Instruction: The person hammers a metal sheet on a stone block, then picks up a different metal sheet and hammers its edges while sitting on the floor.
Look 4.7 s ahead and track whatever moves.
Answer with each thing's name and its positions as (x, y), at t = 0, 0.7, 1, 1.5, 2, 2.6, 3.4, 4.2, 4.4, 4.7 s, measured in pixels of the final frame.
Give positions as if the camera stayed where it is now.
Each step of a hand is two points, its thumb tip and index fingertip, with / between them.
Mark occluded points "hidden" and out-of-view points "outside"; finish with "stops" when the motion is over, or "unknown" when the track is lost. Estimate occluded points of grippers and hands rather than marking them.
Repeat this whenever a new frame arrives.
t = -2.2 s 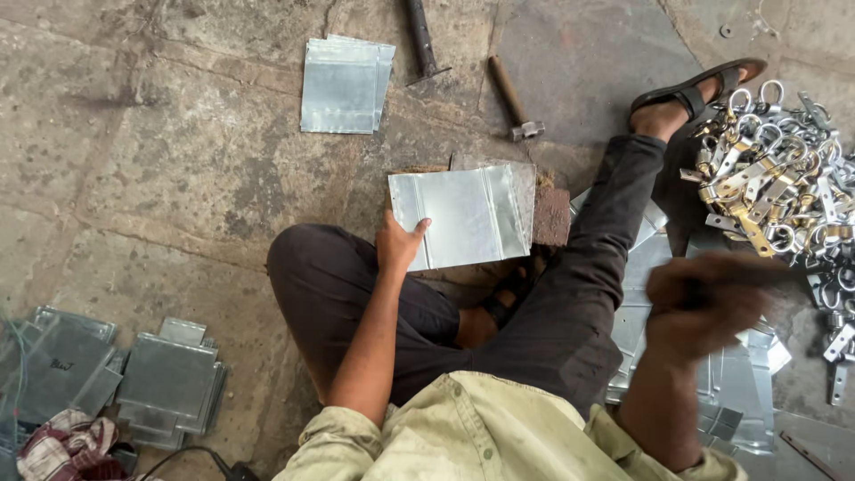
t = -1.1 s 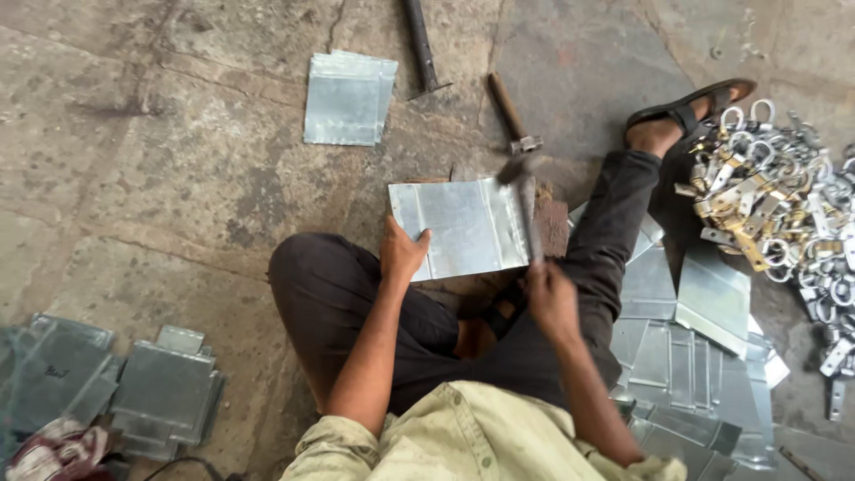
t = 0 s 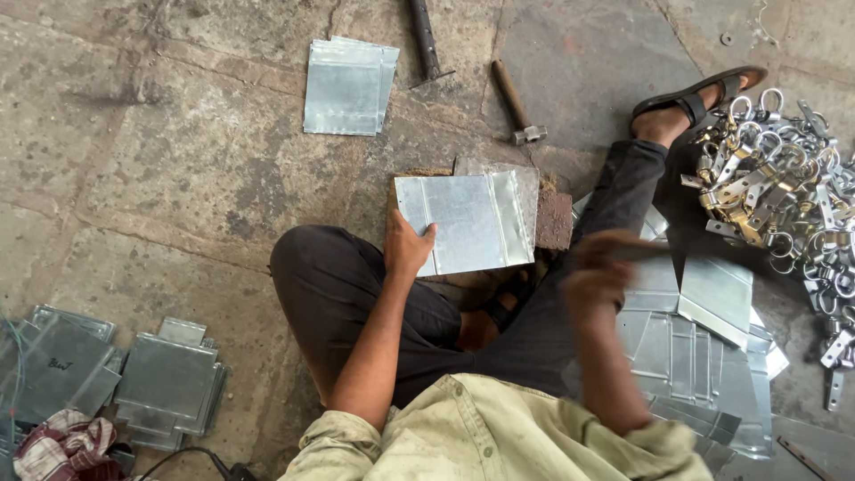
creased galvanized metal sheet: (464, 223) (467, 224) (472, 222) (462, 220) (462, 221) (474, 181) (487, 195) (458, 203) (450, 191) (452, 187)
ball-peen hammer with metal handle: (655, 250) (641, 241) (559, 168) (530, 218) (568, 230) (549, 249) (543, 244) (519, 255) (526, 261) (509, 257)
left hand: (435, 227)/(401, 216) (439, 226)/(401, 210) (442, 224)/(402, 208) (435, 226)/(396, 211) (425, 222)/(395, 211) (452, 242)/(437, 245) (430, 213)/(419, 215) (410, 205)/(398, 200) (419, 206)/(394, 192) (421, 205)/(394, 187)
right hand: (612, 259)/(593, 249) (595, 256)/(590, 246) (567, 220)/(559, 235) (542, 234)/(538, 243) (563, 265)/(551, 283) (549, 283)/(537, 299) (541, 283)/(538, 297) (516, 291)/(514, 291) (525, 293)/(521, 300) (516, 289)/(515, 308)

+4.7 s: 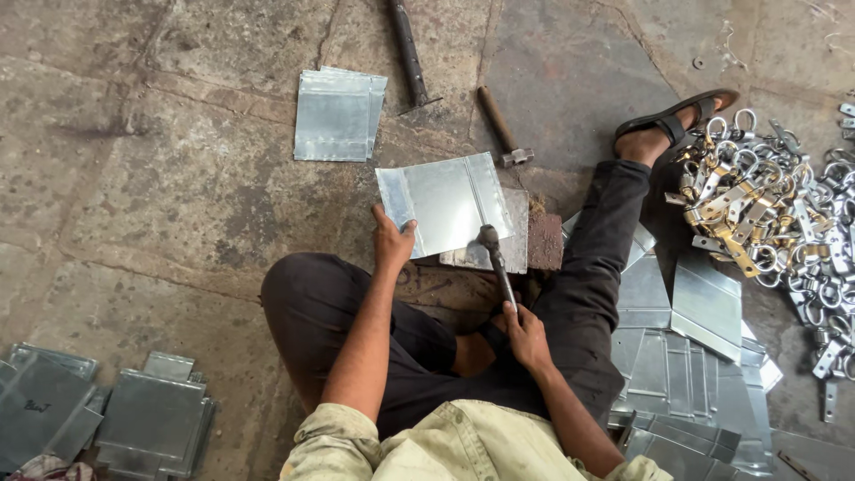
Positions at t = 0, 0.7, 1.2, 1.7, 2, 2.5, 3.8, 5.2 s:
creased galvanized metal sheet: (444, 204) (447, 206) (449, 209) (449, 209) (448, 207) (450, 214) (449, 217) (455, 234)
ball-peen hammer with metal handle: (501, 271) (586, 306) (781, 367) (653, 229) (714, 345) (785, 315) (716, 234) (763, 300)
left hand: (413, 222)/(387, 205) (413, 220)/(391, 205) (414, 222)/(389, 205) (413, 221)/(388, 204) (412, 221)/(388, 203) (413, 225)/(389, 205) (413, 230)/(388, 211) (420, 237)/(393, 228)
right hand: (509, 303)/(508, 322) (593, 328)/(569, 307) (769, 386)/(689, 334) (637, 295)/(630, 288) (661, 341)/(628, 302) (745, 337)/(682, 306) (669, 301)/(644, 285) (710, 322)/(663, 297)

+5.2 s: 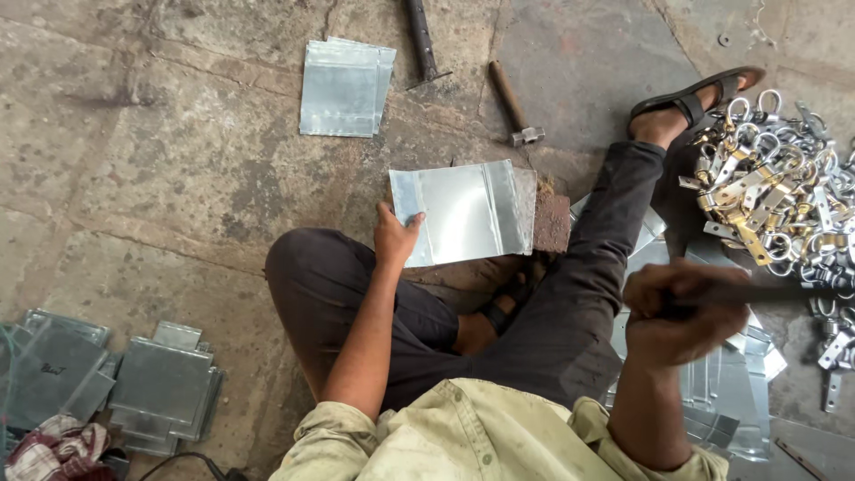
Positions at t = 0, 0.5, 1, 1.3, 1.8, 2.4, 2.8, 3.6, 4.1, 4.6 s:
ball-peen hammer with metal handle: (775, 293) (595, 205) (512, 240) (728, 207) (569, 216) (523, 226) (793, 281) (661, 253) (784, 223) (555, 185)
left hand: (421, 215)/(394, 205) (419, 214)/(388, 192) (418, 214)/(387, 190) (418, 213)/(390, 194) (418, 216)/(383, 187) (416, 215)/(383, 191) (416, 216)/(388, 196) stops
right hand: (718, 313)/(671, 285) (597, 269)/(577, 284) (532, 276)/(523, 289) (689, 275)/(656, 262) (570, 261)/(560, 277) (533, 262)/(527, 275) (753, 293)/(688, 257) (645, 259)/(624, 238) (743, 260)/(684, 240) (568, 231)/(556, 248)

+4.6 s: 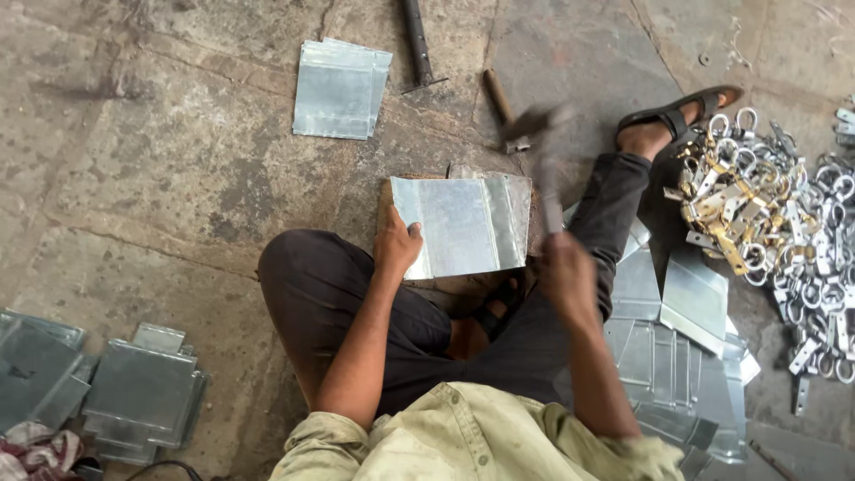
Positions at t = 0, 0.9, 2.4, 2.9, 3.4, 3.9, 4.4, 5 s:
creased galvanized metal sheet: (457, 227) (452, 223) (468, 210) (478, 208) (473, 199) (469, 209) (467, 201) (466, 202)
ball-peen hammer with metal handle: (549, 194) (716, 175) (553, 269) (558, 272) (578, 260) (510, 261) (759, 333) (646, 239)
left hand: (418, 224)/(389, 203) (411, 226)/(381, 204) (403, 237)/(437, 207) (478, 221)/(458, 196) (482, 204)/(488, 180) (471, 197)/(475, 170) (472, 191)/(468, 164) (471, 192)/(470, 164)
right hand: (562, 239)/(550, 255) (645, 243)/(620, 238) (542, 302)/(538, 315) (547, 300)/(539, 316) (562, 300)/(549, 309) (515, 285)/(513, 299) (715, 341)/(680, 308) (634, 288)/(608, 294)

